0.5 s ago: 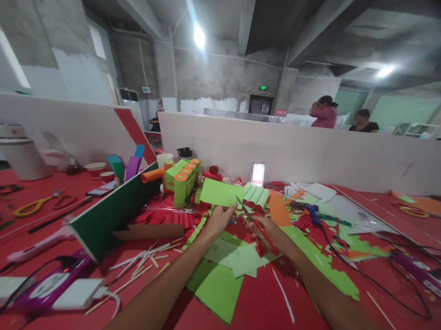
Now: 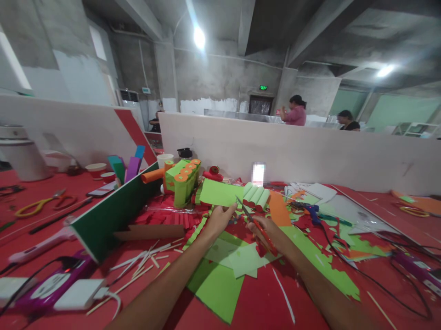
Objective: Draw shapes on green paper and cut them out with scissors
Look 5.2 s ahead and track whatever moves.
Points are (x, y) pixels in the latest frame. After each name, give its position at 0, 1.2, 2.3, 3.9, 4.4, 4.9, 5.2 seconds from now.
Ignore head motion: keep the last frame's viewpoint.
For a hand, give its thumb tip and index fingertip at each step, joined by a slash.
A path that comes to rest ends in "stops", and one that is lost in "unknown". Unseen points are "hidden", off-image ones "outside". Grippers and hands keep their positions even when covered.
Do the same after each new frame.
red-handled scissors: (253, 223) (254, 218) (263, 225) (260, 225) stops
lime green paper piece: (221, 194) (222, 198) (239, 237) (231, 235) stops
left hand: (238, 203)/(239, 216) (241, 210)/(244, 214) (246, 215)/(243, 207) (243, 216)/(239, 205) (245, 219)/(240, 202) (246, 221)/(238, 194) (247, 221)/(236, 192)
right hand: (248, 225)/(250, 231) (251, 221)/(250, 227) (262, 227)/(261, 237) (256, 231)/(257, 237) (255, 231)/(255, 236) (253, 231)/(254, 235) (251, 229)/(254, 234)

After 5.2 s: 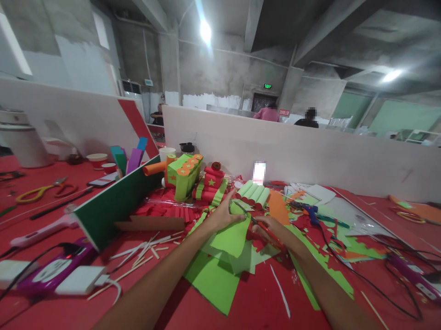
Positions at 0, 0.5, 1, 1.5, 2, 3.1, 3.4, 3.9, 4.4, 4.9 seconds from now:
red-handled scissors: (259, 225) (258, 217) (266, 214) (289, 204) (282, 206) (272, 208) (269, 209) (267, 207) (258, 217) (256, 222)
lime green paper piece: (232, 232) (231, 240) (235, 232) (261, 193) (258, 197) (249, 202) (249, 200) (242, 195) (234, 193) (232, 183)
left hand: (247, 218)/(238, 189) (251, 231)/(245, 198) (246, 225)/(243, 202) (239, 200)/(239, 196) (251, 217)/(253, 207) (247, 212)/(244, 201) (244, 207)/(240, 191) (241, 206)/(241, 197) (234, 197)/(231, 186) (233, 197)/(230, 185)
right hand: (251, 226)/(254, 231) (250, 230)/(250, 220) (255, 221)/(257, 212) (277, 202)/(282, 199) (265, 208)/(269, 202) (257, 213)/(263, 207) (255, 216)/(260, 210) (256, 214)/(259, 209) (255, 218)/(252, 224) (254, 225)/(253, 234)

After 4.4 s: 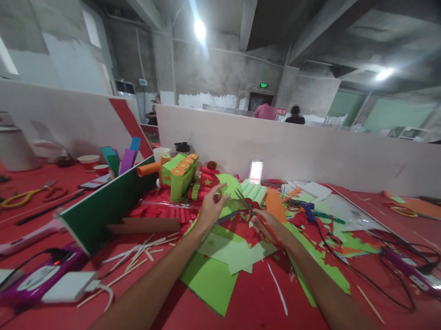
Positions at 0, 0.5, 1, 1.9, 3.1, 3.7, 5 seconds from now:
lime green paper piece: (230, 192) (227, 182) (236, 189) (238, 192) (238, 191) (238, 191) (240, 195)
left hand: (229, 196)/(227, 185) (229, 196)/(226, 184) (234, 198)/(231, 186) (237, 200)/(234, 188) (238, 201)/(232, 187) (238, 200)/(233, 187) (238, 206)/(236, 191)
right hand: (251, 217)/(248, 222) (250, 223)/(249, 233) (248, 220)/(246, 231) (247, 218)/(246, 228) (247, 216)/(243, 226) (246, 218)/(244, 226) (247, 222)/(248, 230)

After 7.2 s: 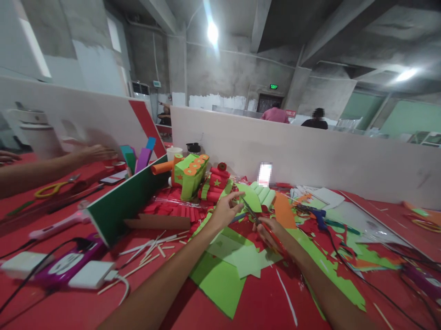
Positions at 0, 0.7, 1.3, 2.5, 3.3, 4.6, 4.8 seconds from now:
lime green paper piece: (249, 197) (248, 193) (245, 192) (247, 198) (244, 196) (236, 190) (235, 191)
left hand: (245, 205)/(245, 194) (245, 202)/(244, 194) (244, 203)/(241, 192) (241, 199)/(234, 185) (243, 203)/(233, 185) (248, 203)/(241, 188) (248, 204)/(241, 189)
right hand: (255, 226)/(255, 233) (256, 224)/(256, 232) (258, 224)/(254, 230) (255, 226)/(254, 230) (260, 222)/(257, 230) stops

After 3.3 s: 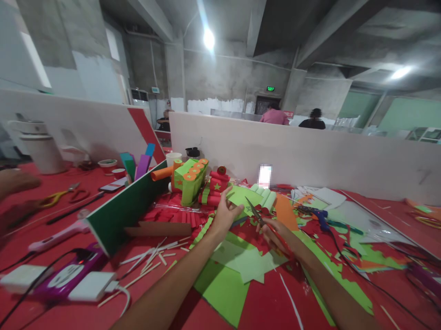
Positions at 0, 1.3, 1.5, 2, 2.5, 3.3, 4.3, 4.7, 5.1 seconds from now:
lime green paper piece: (245, 199) (236, 194) (236, 194) (235, 195) (235, 195) (239, 195) (252, 197) (252, 203) (260, 201)
left hand: (244, 206)/(233, 188) (249, 206)/(242, 192) (249, 207)/(241, 193) (249, 207)/(241, 193) (249, 208)/(241, 193) (243, 211)/(242, 194) (247, 207)/(244, 190) (247, 203)/(242, 199) (247, 206)/(245, 197)

